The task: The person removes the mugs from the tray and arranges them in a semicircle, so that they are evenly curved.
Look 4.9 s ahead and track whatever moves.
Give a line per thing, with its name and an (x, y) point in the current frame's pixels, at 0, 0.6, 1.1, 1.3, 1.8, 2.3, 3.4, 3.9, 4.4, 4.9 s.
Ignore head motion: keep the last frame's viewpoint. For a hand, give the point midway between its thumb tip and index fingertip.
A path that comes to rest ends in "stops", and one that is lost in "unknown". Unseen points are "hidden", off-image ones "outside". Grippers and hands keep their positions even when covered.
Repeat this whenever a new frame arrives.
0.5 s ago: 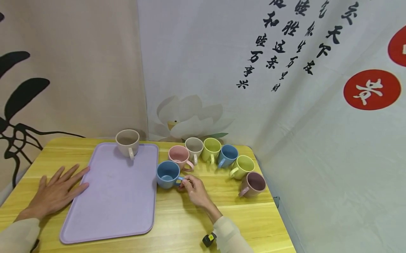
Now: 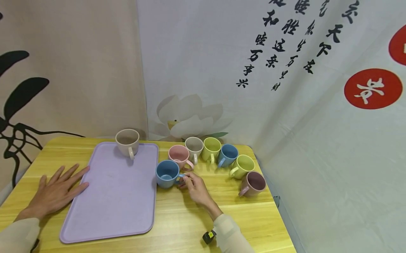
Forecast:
right hand: (178, 177) (179, 172) (179, 172) (180, 170) (171, 167) (147, 164) (125, 156) (121, 156) (120, 157) (121, 161)

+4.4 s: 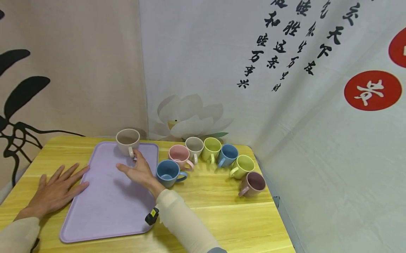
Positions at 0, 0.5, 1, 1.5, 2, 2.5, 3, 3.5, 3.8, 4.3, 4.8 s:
large beige mug: (128, 142) (129, 146) (128, 156) (124, 164) (120, 181) (134, 193) (159, 195) (167, 198) stops
right hand: (120, 156) (121, 160) (128, 168) (127, 178) (133, 190) (150, 200) (173, 201) (180, 203) stops

